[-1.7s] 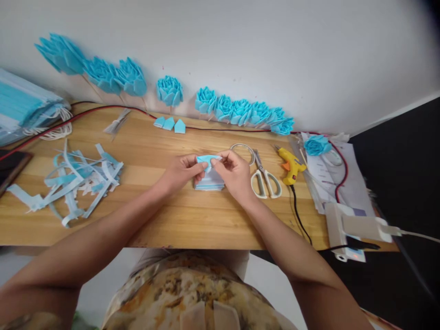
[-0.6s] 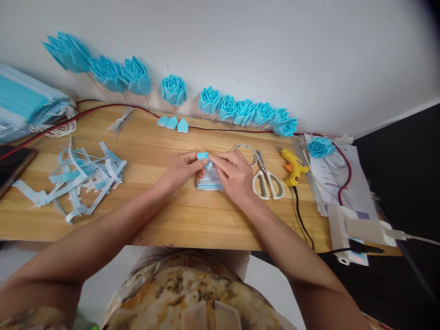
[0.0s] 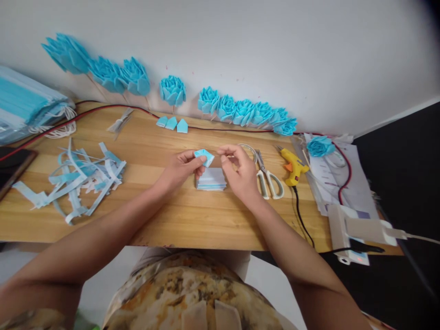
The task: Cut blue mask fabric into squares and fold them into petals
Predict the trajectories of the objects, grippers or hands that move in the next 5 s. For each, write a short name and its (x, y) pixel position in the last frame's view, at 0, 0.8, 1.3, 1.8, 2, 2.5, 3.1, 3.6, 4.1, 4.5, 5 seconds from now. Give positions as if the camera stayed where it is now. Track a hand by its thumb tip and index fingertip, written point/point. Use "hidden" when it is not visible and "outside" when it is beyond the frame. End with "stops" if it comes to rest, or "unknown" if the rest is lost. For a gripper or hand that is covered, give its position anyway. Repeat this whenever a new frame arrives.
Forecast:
right hand: (223, 157)/(216, 153) (211, 163)/(213, 166) (210, 164)/(213, 168) (212, 164)/(215, 168) (213, 163)/(216, 167) (214, 161)/(214, 166) (214, 160)/(216, 172) (212, 166)/(218, 172) (211, 168)/(216, 174) (253, 142)/(245, 141) (242, 162)/(239, 162)

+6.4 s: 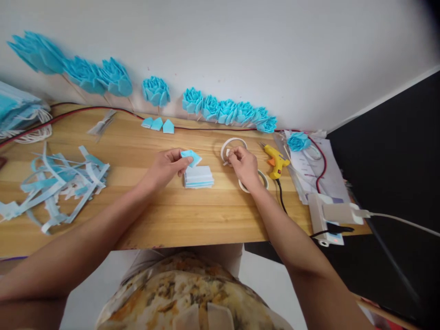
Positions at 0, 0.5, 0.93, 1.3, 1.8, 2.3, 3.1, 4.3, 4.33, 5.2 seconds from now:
blue mask fabric petal: (192, 158) (196, 167) (194, 166) (193, 166) (194, 166) (194, 166) (199, 163) (205, 169) (205, 168) (195, 155)
left hand: (193, 160)/(184, 168) (199, 168)/(190, 174) (200, 168)/(191, 173) (202, 168)/(191, 172) (201, 169)/(195, 171) (196, 164)/(192, 170) (202, 168)/(192, 173) (203, 177)/(190, 182) (203, 177)/(190, 181) (195, 161)/(188, 167)
right hand: (230, 153)/(228, 156) (212, 163)/(207, 163) (204, 168)/(198, 168) (203, 169)/(196, 169) (203, 169)/(195, 171) (203, 169)/(195, 171) (204, 167)/(202, 150) (209, 159)/(203, 150) (211, 157)/(204, 148) (230, 160)/(227, 161)

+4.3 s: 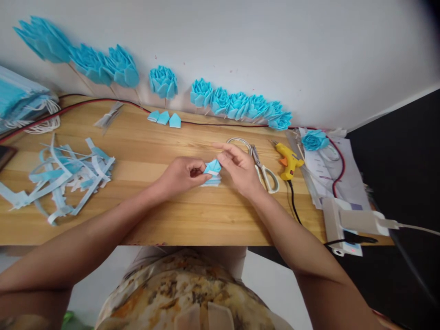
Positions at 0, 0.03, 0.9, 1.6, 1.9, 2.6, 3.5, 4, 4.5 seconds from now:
blue mask fabric petal: (213, 167) (213, 166) (202, 151) (203, 152) (203, 151) (211, 163) (209, 164) (211, 161) (213, 161)
left hand: (210, 175)/(196, 179) (210, 175)/(196, 178) (202, 158)/(194, 164) (204, 157)/(196, 166) (204, 157)/(195, 168) (213, 168)/(200, 180) (210, 167)/(198, 177) (210, 168)/(203, 174) (209, 168)/(203, 172)
right hand: (217, 156)/(211, 146) (220, 154)/(212, 144) (239, 158)/(236, 159) (239, 155)/(237, 158) (237, 148)/(234, 149) (224, 164)/(213, 162) (221, 167)/(211, 163) (222, 155)/(215, 142) (214, 163)/(210, 147)

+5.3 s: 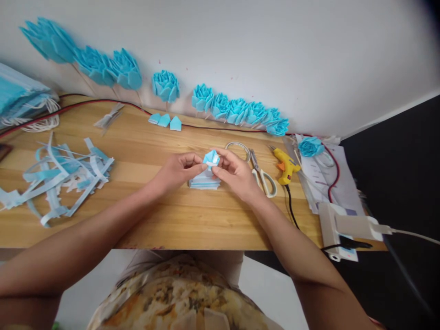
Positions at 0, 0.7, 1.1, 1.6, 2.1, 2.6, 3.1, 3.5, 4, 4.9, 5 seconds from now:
blue mask fabric petal: (212, 159) (210, 161) (208, 164) (210, 170) (211, 169) (208, 166) (208, 165) (212, 160) (211, 160) (212, 167) (211, 167)
left hand: (208, 166)/(203, 171) (210, 166)/(202, 172) (208, 170)/(201, 173) (210, 174)/(200, 179) (209, 175)/(200, 178) (208, 171)/(200, 175) (208, 170)/(200, 173) (208, 167)/(204, 170) (208, 166)/(201, 170) (212, 175)/(201, 180) (213, 176)/(201, 180)
right hand: (211, 168)/(209, 150) (213, 167)/(210, 151) (212, 170)/(206, 154) (214, 165)/(208, 152) (219, 159)/(211, 149) (214, 165)/(208, 152) (214, 163)/(209, 151) (213, 167)/(209, 150) (209, 173)/(206, 152) (212, 167)/(210, 152) (213, 165)/(211, 152)

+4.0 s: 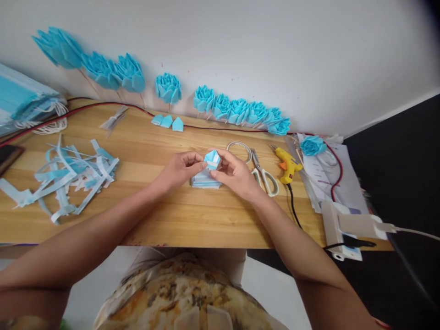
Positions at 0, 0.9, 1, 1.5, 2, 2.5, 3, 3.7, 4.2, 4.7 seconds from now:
left hand: (210, 166)/(203, 170) (214, 174)/(203, 179) (214, 175)/(203, 179) (212, 171)/(203, 178) (210, 162)/(200, 171) (211, 165)/(204, 172) (209, 165)/(203, 173) (210, 167)/(203, 174) (213, 169)/(206, 177) (213, 172)/(205, 179)
right hand: (211, 172)/(208, 151) (214, 166)/(211, 152) (215, 164)/(212, 151) (218, 160)/(214, 150) (223, 156)/(218, 146) (213, 165)/(210, 149) (214, 164)/(212, 148) (214, 165)/(213, 148) (218, 161)/(215, 144) (210, 169)/(209, 149)

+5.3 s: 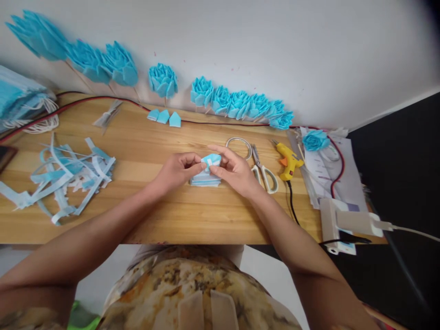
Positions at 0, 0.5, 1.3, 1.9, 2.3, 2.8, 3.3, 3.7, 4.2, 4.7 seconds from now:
blue mask fabric petal: (211, 161) (211, 160) (212, 161) (211, 161) (202, 126) (188, 122) stops
left hand: (208, 166)/(201, 172) (207, 164)/(201, 170) (207, 167)/(201, 173) (207, 162)/(198, 172) (186, 139)/(191, 151) (185, 139)/(189, 151) (177, 138)/(180, 139) (169, 133)/(166, 125) (172, 133)/(172, 124) (205, 148)/(206, 156)
right hand: (210, 168)/(207, 147) (220, 158)/(219, 144) (210, 166)/(209, 146) (219, 160)/(216, 154) (205, 128)/(206, 125) (193, 117)/(186, 115) (196, 120)/(186, 111) (215, 129)/(203, 121) (223, 159)/(213, 153) (206, 182)/(204, 178)

